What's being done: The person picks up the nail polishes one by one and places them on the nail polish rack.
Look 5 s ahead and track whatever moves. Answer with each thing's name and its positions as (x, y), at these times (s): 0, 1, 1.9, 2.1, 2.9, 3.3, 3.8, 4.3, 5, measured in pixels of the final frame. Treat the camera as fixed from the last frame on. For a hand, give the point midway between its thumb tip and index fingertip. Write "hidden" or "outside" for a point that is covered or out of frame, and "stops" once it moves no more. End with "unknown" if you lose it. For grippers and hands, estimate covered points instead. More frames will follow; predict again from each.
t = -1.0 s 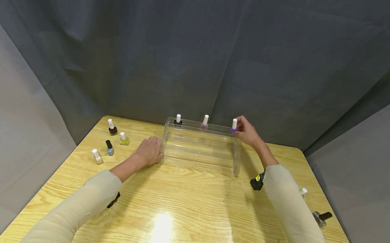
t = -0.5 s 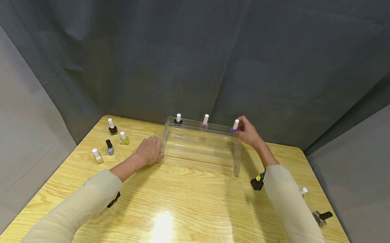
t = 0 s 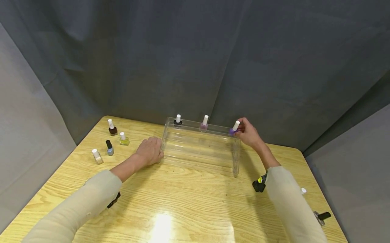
clear nail polish with black cap: (322, 217) (322, 217) (322, 217) (322, 217) (322, 217) (320, 219) (318, 219) (315, 216) (305, 199)
right hand: (241, 128) (271, 146) (308, 175) (315, 182) (323, 205) (321, 211) (323, 217) (320, 211) (310, 194)

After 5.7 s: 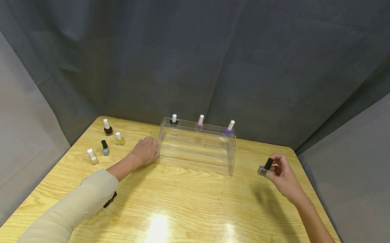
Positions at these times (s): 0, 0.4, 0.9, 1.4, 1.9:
clear nail polish with black cap: (266, 168) (246, 155) (228, 143) (205, 137) (188, 132)
right hand: (270, 165) (253, 152) (235, 142) (213, 136) (195, 130)

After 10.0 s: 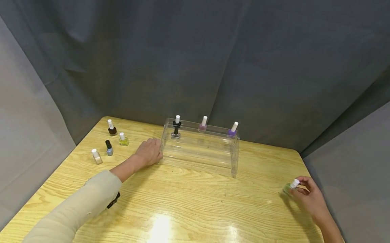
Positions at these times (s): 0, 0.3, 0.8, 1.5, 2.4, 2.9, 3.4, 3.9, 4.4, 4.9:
green nail polish with white cap: (291, 187) (285, 180) (275, 172) (250, 155) (220, 142) (210, 137) (205, 134) (202, 136) stops
right hand: (295, 183) (289, 176) (279, 168) (254, 152) (226, 139) (216, 134) (211, 133) (208, 134) stops

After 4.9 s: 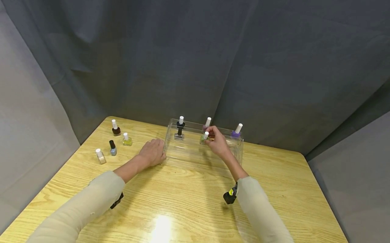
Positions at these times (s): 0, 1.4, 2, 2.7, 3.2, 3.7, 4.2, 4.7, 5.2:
left hand: (169, 150) (170, 150) (169, 151) (169, 151) (169, 151) (163, 143) (116, 142) (111, 152) (111, 153)
right hand: (211, 137) (244, 146) (246, 163) (244, 167) stops

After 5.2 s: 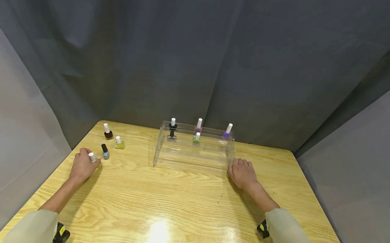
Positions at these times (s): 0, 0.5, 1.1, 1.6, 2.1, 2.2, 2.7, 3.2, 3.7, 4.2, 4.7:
beige nail polish with white cap: (93, 159) (96, 154) (122, 144) (153, 140) (181, 139) (185, 139) (203, 139) (215, 140) (222, 140) (225, 142) (227, 144)
left hand: (103, 156) (105, 151) (131, 142) (161, 139) (189, 139) (193, 139) (210, 139) (222, 140) (229, 139) (231, 141) (234, 143)

